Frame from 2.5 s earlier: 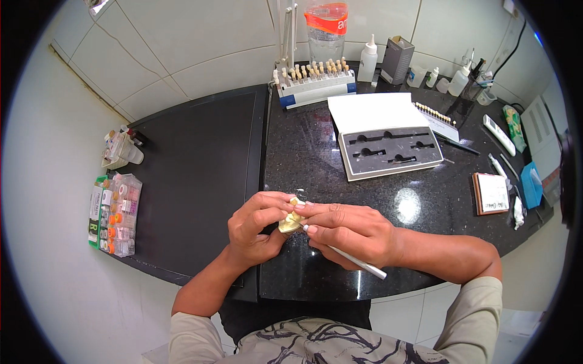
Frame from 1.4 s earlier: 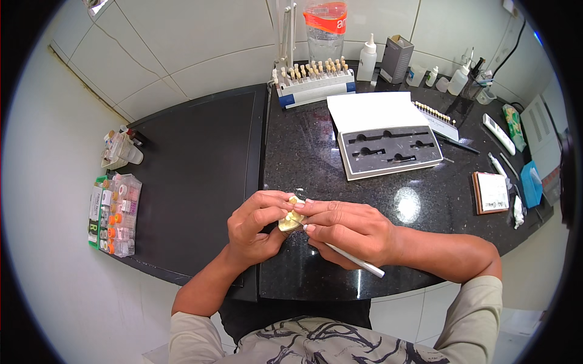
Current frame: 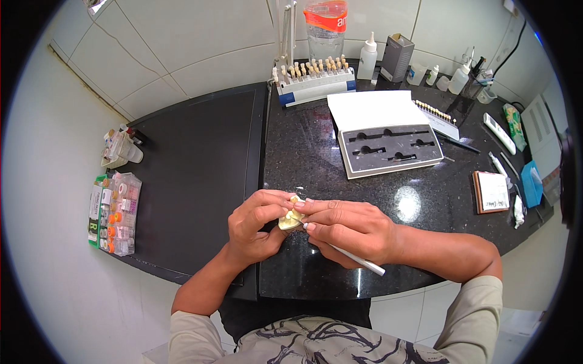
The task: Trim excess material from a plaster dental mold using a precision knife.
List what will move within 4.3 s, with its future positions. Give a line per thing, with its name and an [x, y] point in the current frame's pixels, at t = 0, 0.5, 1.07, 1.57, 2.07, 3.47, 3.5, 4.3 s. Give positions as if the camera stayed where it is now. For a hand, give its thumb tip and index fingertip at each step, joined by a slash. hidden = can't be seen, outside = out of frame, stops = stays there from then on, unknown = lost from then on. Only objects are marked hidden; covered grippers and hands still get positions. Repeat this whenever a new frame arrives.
pale yellow plaster dental mold: [291, 217] [290, 217] [290, 216] [291, 217] [290, 217] [280, 206] [278, 205] [258, 168]
silver precision knife: [341, 249] [340, 250] [340, 249] [340, 249] [342, 249] [357, 193] [356, 193] [346, 178]
left hand: [299, 221]/[289, 211] [300, 221]/[289, 211] [299, 220]/[289, 211] [301, 220]/[291, 211] [301, 221]/[289, 212] [281, 215]/[272, 196] [278, 214]/[271, 195] [260, 170]/[269, 156]
right hand: [311, 236]/[315, 230] [311, 238]/[313, 231] [313, 236]/[315, 229] [311, 236]/[315, 230] [312, 236]/[317, 230] [333, 197]/[332, 188] [333, 196]/[333, 187] [322, 177]/[322, 175]

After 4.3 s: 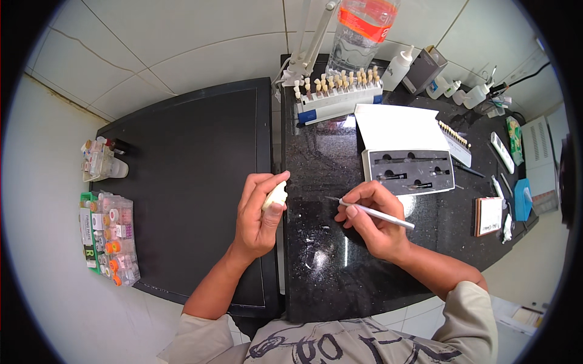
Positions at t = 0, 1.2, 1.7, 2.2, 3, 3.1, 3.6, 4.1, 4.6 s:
pale yellow plaster dental mold: [276, 196] [286, 209] [283, 208] [284, 209] [284, 210] [284, 210] [285, 211] [285, 212] hidden
silver precision knife: [371, 211] [349, 211] [348, 216] [342, 216] stops
left hand: [282, 203]/[285, 177] [297, 218]/[289, 193] [291, 215]/[285, 194] [292, 215]/[287, 195] [294, 214]/[289, 196] [294, 215]/[290, 196] stops
right hand: [347, 208]/[346, 204] [324, 210]/[320, 208] [324, 221]/[320, 214] [322, 224]/[315, 215] unknown

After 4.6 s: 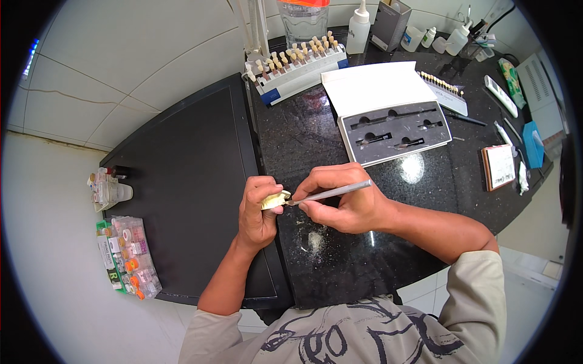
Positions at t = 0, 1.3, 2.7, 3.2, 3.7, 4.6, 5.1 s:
silver precision knife: [329, 193] [335, 176] [340, 202] [339, 202] [339, 201] [338, 204] [336, 207]
right hand: [308, 205]/[302, 198] [313, 191]/[308, 189] [313, 206]/[311, 197] stops

